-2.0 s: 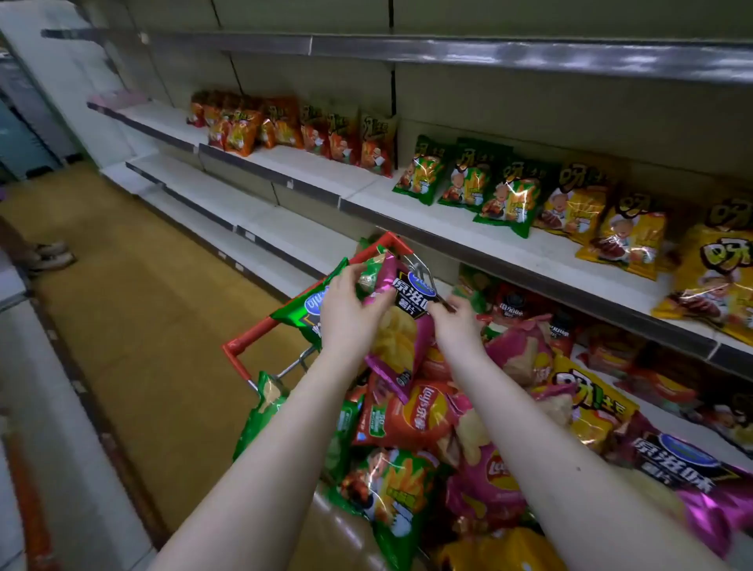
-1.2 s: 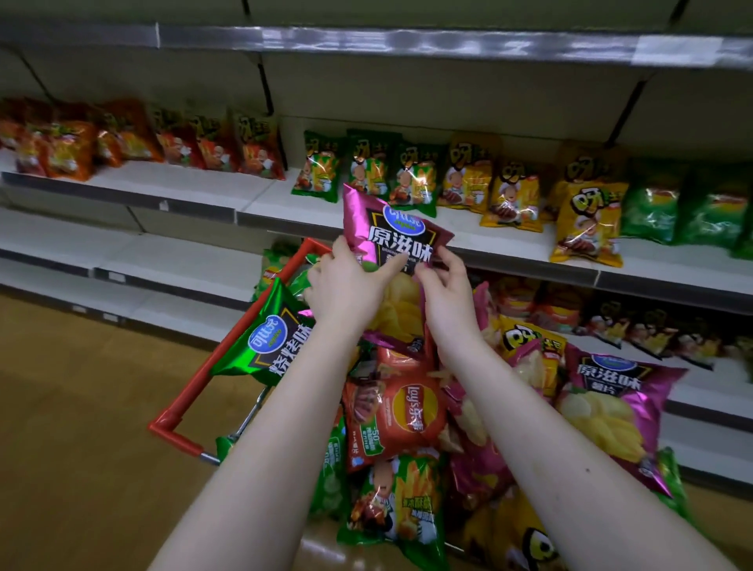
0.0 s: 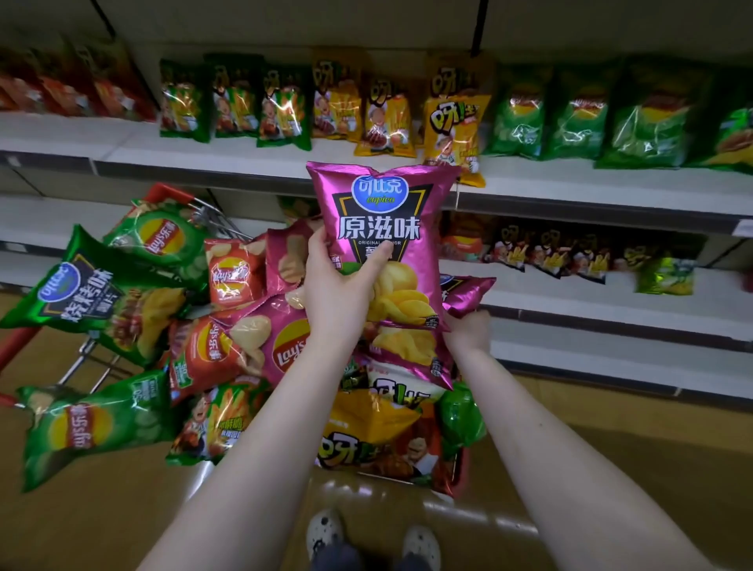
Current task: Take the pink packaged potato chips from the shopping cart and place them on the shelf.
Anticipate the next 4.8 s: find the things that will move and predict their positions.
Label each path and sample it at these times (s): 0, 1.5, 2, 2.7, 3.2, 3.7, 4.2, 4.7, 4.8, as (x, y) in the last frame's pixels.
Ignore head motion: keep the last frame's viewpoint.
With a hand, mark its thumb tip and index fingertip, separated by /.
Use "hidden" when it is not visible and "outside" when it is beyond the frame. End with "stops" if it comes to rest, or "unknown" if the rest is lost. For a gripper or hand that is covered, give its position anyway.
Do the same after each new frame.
magenta Copico chip bag: (382, 245) outside outside outside outside outside outside outside outside
magenta Copico chip bag: (429, 330) outside outside outside outside outside outside outside outside
left hand: (389, 241)/(342, 225) outside outside outside outside outside outside outside outside
right hand: (427, 296)/(450, 323) outside outside outside outside outside outside outside outside

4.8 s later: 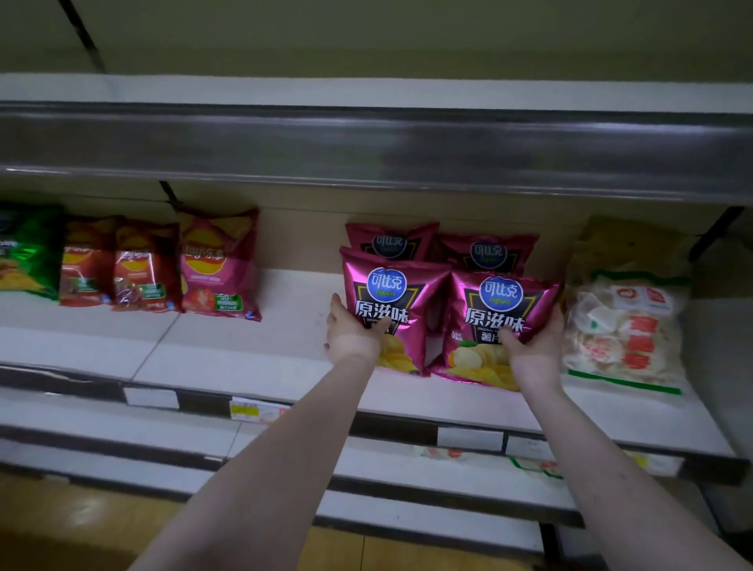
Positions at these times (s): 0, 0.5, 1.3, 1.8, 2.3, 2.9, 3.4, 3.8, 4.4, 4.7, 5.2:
magenta Copico chip bag: (391, 310) (368, 316) stops
left hand: (388, 316)/(333, 294) (247, 305)/(223, 277) outside outside unknown
right hand: (494, 327)/(541, 301) (342, 272)/(351, 248) outside outside outside outside outside outside outside outside outside

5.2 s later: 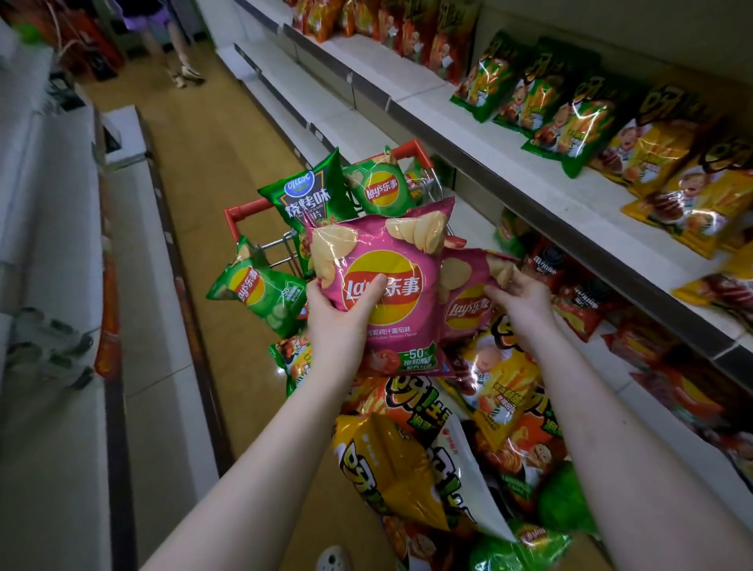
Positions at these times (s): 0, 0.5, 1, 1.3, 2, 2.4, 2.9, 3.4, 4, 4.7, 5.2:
pink Lay's chip bag: (382, 292) (330, 282) (282, 314) (326, 373) outside hidden hidden hidden hidden hidden hidden
pink Lay's chip bag: (473, 297) (454, 253) (434, 268) (506, 381) hidden hidden hidden hidden hidden hidden hidden
left hand: (383, 278)/(341, 269) (339, 264)/(268, 263) (266, 310)/(217, 302) (310, 408)/(252, 359) unknown
right hand: (484, 289)/(487, 273) (487, 242)/(482, 231) (492, 210)/(494, 214) (605, 337)/(601, 307) unknown

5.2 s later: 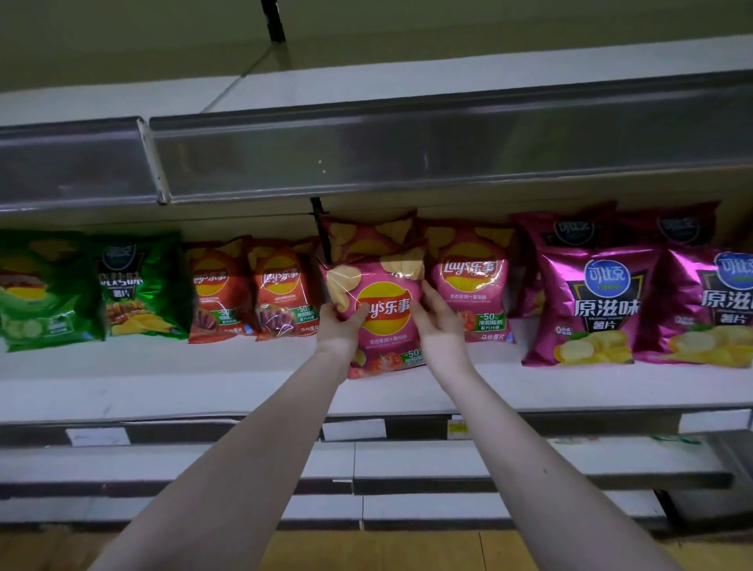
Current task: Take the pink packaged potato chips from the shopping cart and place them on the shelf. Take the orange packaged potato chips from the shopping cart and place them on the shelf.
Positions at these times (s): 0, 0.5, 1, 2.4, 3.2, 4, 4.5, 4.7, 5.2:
pink Lay's chip bag: (379, 316) (362, 320) stops
left hand: (365, 300)/(345, 303) (300, 283)/(276, 270) outside unknown
right hand: (411, 296)/(417, 279) (362, 285)/(370, 262) outside outside outside outside outside outside outside

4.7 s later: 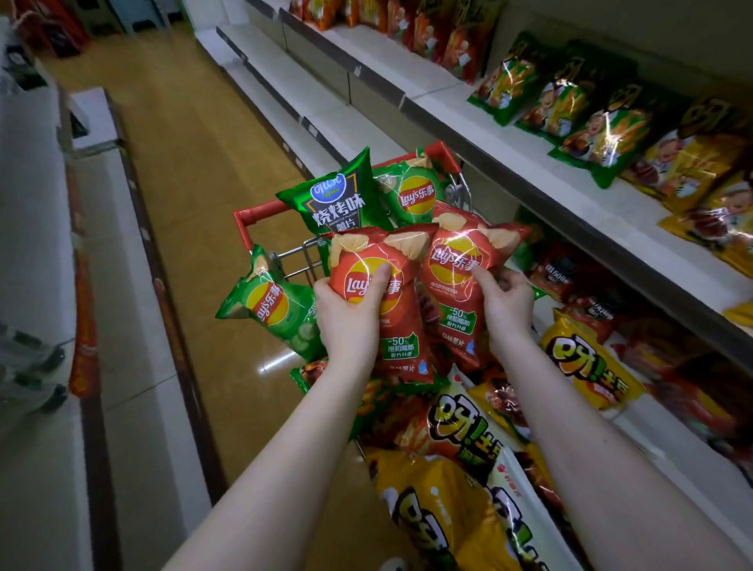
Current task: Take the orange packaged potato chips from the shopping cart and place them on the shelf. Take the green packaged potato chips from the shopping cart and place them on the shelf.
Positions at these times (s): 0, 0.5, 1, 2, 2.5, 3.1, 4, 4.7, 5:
orange-red Lay's chip bag: (382, 304) (543, 348) hidden hidden hidden hidden hidden hidden hidden
orange-red Lay's chip bag: (461, 283) (659, 338) hidden hidden hidden hidden hidden hidden hidden
left hand: (383, 264)/(341, 275) (575, 287)/(454, 286) unknown
right hand: (473, 263)/(482, 266) (724, 332)/(735, 312) unknown

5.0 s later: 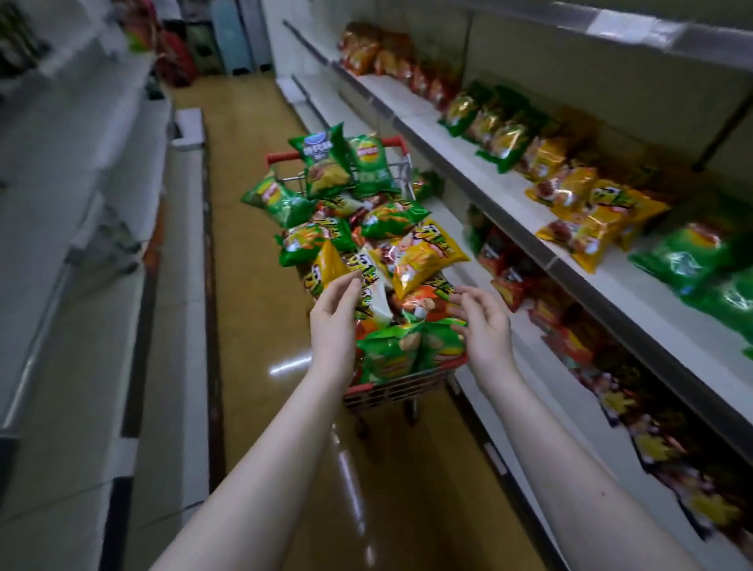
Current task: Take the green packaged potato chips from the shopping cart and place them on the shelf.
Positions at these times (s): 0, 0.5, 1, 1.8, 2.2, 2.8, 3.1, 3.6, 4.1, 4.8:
green Lay's chip bag: (388, 353) (388, 353) (388, 353) (403, 340) (407, 333) (405, 326) (407, 319) (403, 248) (397, 200) (525, 319)
green Lay's chip bag: (440, 344) (440, 344) (440, 344) (442, 341) (444, 337) (444, 325) (450, 316) (464, 264) (503, 246) (614, 327)
left hand: (357, 279)/(367, 271) (351, 238)/(350, 232) (374, 250)/(375, 249) (400, 356)/(400, 323) (398, 343)/(402, 317) (401, 326)/(398, 314) (402, 309)/(403, 293) (384, 225)/(367, 213) (385, 168)/(360, 156) (621, 273)/(602, 254)
right hand: (464, 294)/(453, 289) (430, 245)/(425, 241) (425, 260)/(420, 258) (445, 344)/(437, 314) (448, 331)/(438, 313) (442, 317)/(437, 302) (439, 302)/(436, 285) (450, 231)/(456, 216) (487, 195)/(515, 186) (626, 250)/(677, 233)

